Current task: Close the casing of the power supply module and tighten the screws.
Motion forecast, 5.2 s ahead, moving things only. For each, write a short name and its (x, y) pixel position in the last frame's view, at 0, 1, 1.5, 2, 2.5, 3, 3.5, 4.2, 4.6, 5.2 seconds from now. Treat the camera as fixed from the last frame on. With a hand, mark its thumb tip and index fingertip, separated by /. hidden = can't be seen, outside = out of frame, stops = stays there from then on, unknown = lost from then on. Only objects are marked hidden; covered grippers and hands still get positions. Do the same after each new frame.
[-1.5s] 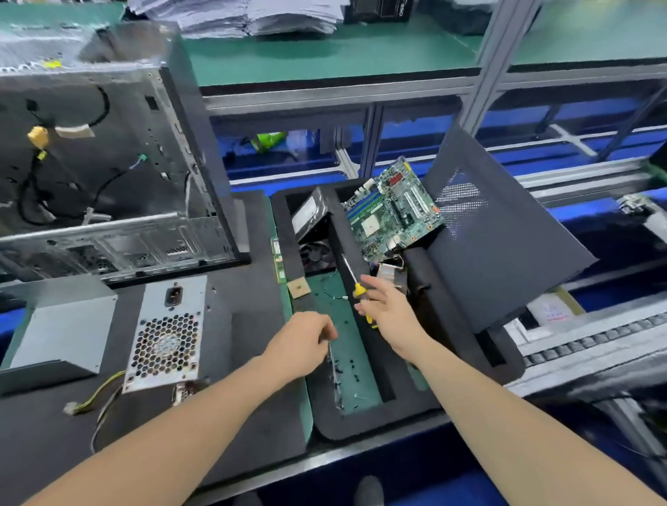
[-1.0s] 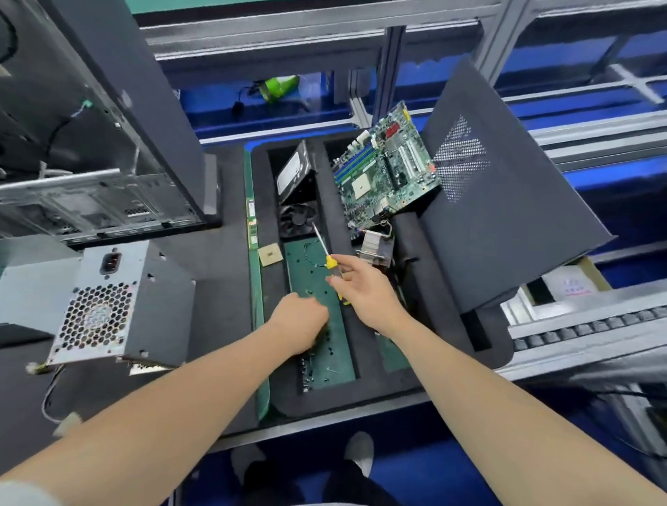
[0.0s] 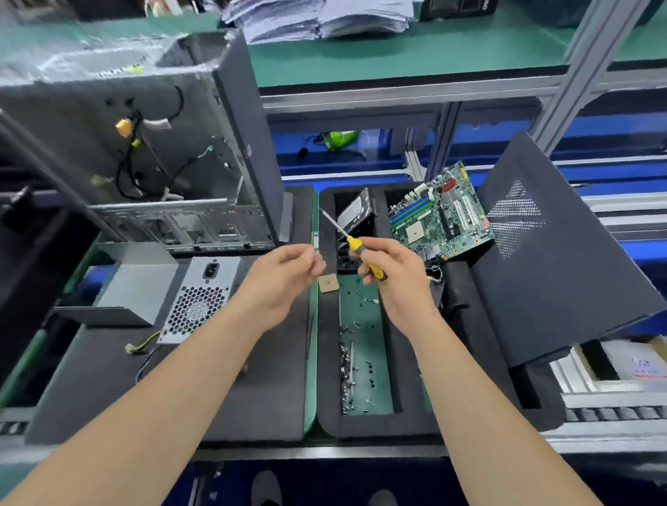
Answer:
yellow and gray screwdriver: (355, 245) (174, 267) (144, 269) (165, 270) (151, 282) (134, 287) (121, 294) (99, 287) (98, 299) (97, 299)
metal power supply module: (200, 306) (200, 306) (200, 306) (200, 306) (207, 313) (213, 312) (212, 313) (205, 319) stops
small screw: (317, 252) (150, 267) (141, 304) hidden hidden hidden hidden hidden hidden hidden
left hand: (314, 254)/(317, 254) (144, 270)/(153, 265) (160, 303)/(163, 301) (161, 316)/(169, 310) (167, 339)/(185, 327) (171, 342)/(189, 326) (171, 342)/(188, 326) (168, 341)/(178, 329) (163, 339)/(177, 335) (165, 339)/(180, 339)
right hand: (363, 257)/(358, 246) (188, 263)/(195, 256) (143, 240)/(158, 243) (165, 241)/(177, 243) (148, 256)/(161, 258) (132, 264)/(140, 262) (115, 274)/(125, 266) (79, 278)/(97, 277) (112, 291)/(61, 281) (104, 296)/(54, 278)

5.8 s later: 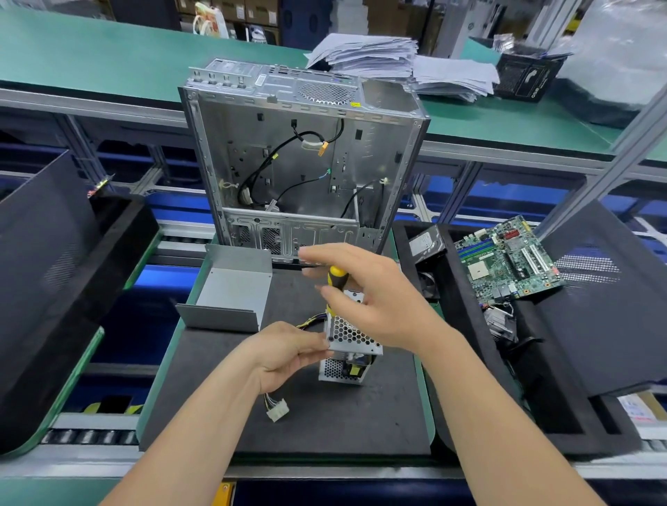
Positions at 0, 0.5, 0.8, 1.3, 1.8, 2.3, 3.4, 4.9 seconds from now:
yellow and gray screwdriver: (333, 300) (337, 301) (337, 300) (339, 300) (338, 300) (337, 301) (520, 303) (480, 328)
left hand: (326, 346)/(327, 349) (329, 346)/(331, 347) (331, 346)/(334, 347) (330, 342)/(333, 347) (329, 343)/(330, 348) (327, 346)/(333, 347) (435, 321)/(450, 322) (441, 400)/(443, 396)
right hand: (332, 285)/(307, 255) (314, 281)/(315, 252) (341, 290)/(307, 262) (333, 277)/(320, 254) (314, 292)/(318, 266) (335, 292)/(321, 272) (520, 316)/(536, 318) (474, 339)/(476, 323)

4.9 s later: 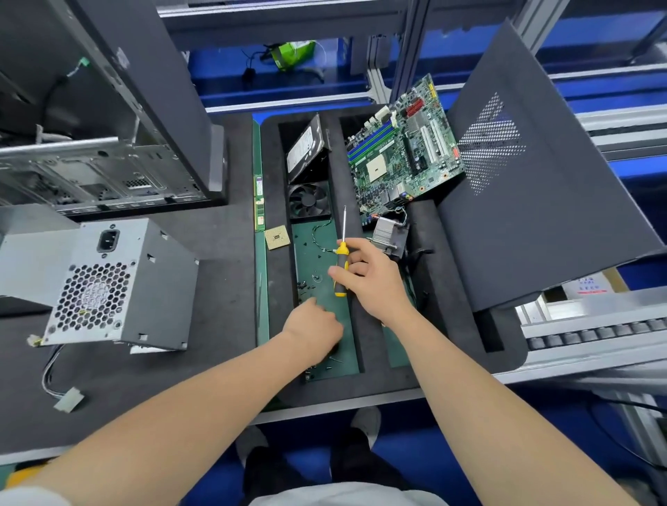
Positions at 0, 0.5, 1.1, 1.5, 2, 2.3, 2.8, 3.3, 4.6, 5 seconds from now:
yellow and gray screwdriver: (342, 251) (346, 252) (271, 220) (216, 226) (103, 207) (42, 169) (46, 156) (65, 171) (28, 215) (35, 218)
small screw: hidden hidden (202, 195) (143, 216) (55, 201) (29, 194) (46, 217) (47, 239) (26, 269) (38, 269)
left hand: (314, 336)/(322, 329) (317, 336)/(325, 335) (196, 210)/(210, 204) (129, 214)/(153, 217) (36, 192)/(69, 200) (14, 188)/(34, 195) (27, 203)/(76, 215) (72, 228)/(75, 215) (106, 262)/(115, 249) (108, 265)/(116, 251)
right hand: (331, 268)/(339, 246) (337, 262)/(338, 246) (293, 235)/(278, 217) (245, 234)/(217, 216) (146, 217)/(97, 195) (55, 136)/(65, 150) (32, 109)/(58, 126) (58, 128)/(67, 140) (15, 189)/(21, 186) (54, 210)/(23, 230)

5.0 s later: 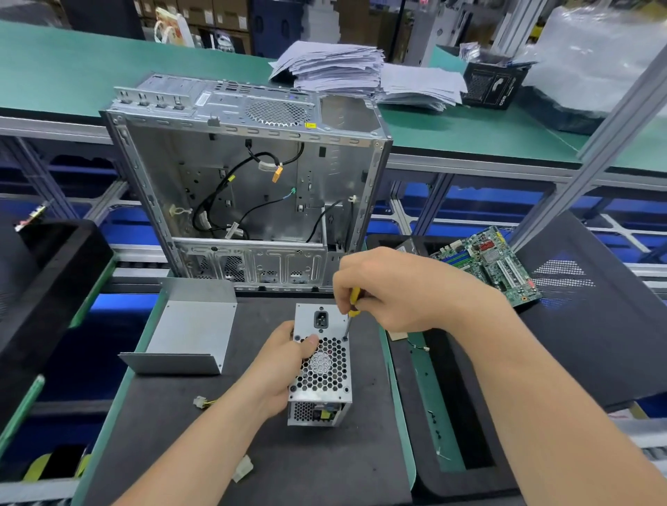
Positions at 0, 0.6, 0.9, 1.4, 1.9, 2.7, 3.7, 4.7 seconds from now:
right hand: (366, 299)/(346, 309) (329, 281)/(360, 288) (361, 304)/(343, 311) (325, 281)/(359, 281) (351, 306)/(327, 312) (344, 301)/(332, 299) (330, 301)/(346, 273) (339, 292)/(348, 270)

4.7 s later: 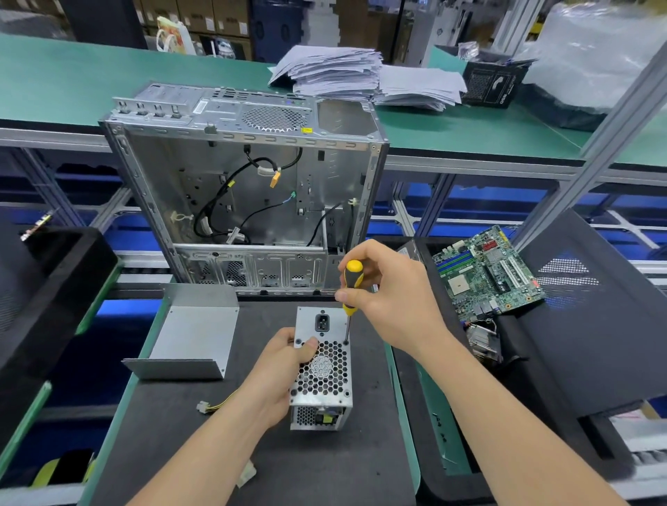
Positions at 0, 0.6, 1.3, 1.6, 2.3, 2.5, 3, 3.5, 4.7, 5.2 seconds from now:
yellow and gray screwdriver: (350, 300) (361, 289) (474, 346) (468, 352) (465, 355) (465, 357) (464, 355) (464, 355) (427, 388) (421, 397)
left hand: (315, 341)/(312, 337) (314, 336)/(306, 334) (431, 366)/(445, 364) (437, 400)/(443, 404) (425, 442)/(427, 438) (431, 425)/(437, 429) (407, 358)/(427, 362) (388, 358)/(409, 360) (380, 358)/(397, 355) (379, 357)/(397, 355)
right hand: (338, 296)/(347, 274) (357, 276)/(372, 259) (482, 361)/(480, 346) (467, 365)/(467, 346) (467, 367)/(462, 350) (467, 367)/(462, 350) (469, 364)/(460, 349) (469, 364)/(459, 348) (431, 401)/(424, 397) (426, 406)/(423, 411)

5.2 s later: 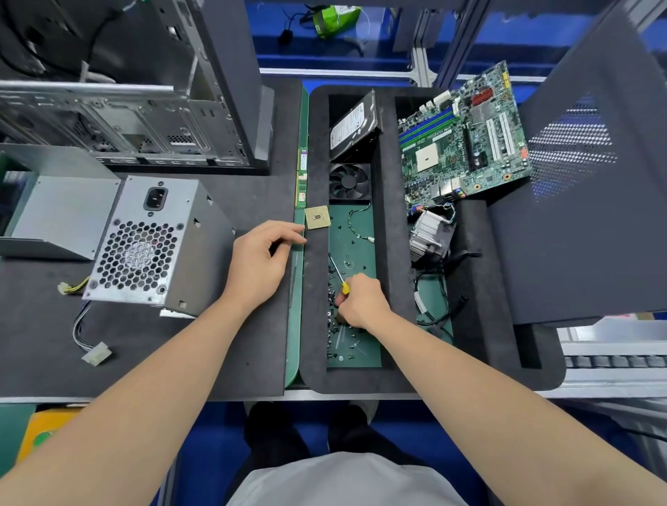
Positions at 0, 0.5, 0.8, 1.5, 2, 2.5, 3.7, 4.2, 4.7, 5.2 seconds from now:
yellow and gray screwdriver: (345, 288) (344, 298) (350, 286) (350, 237) (269, 199) (217, 208) (82, 208) (71, 193) (80, 194) (76, 231)
metal power supply module: (156, 248) (156, 248) (156, 248) (156, 248) (156, 248) (156, 248) (147, 263) (145, 263) (149, 260) (173, 250)
small screw: hidden hidden hidden (315, 228) (230, 163) (167, 176) (95, 265) (89, 242) (105, 247) (68, 315)
left hand: (281, 245)/(301, 243) (281, 244)/(301, 243) (286, 244)/(303, 243) (312, 218)/(317, 214) (216, 169)/(240, 172) (148, 158)/(178, 178) (135, 261)/(128, 255) (134, 249)/(130, 237) (141, 271)/(142, 227) (138, 261)/(141, 242)
right hand: (348, 298)/(346, 302) (345, 307)/(349, 310) (340, 295)/(347, 300) (311, 221)/(319, 228) (279, 206)/(273, 234) (225, 209)/(201, 221) (54, 149)/(99, 150) (59, 142)/(71, 126) (62, 147)/(68, 109) (57, 198)/(49, 164)

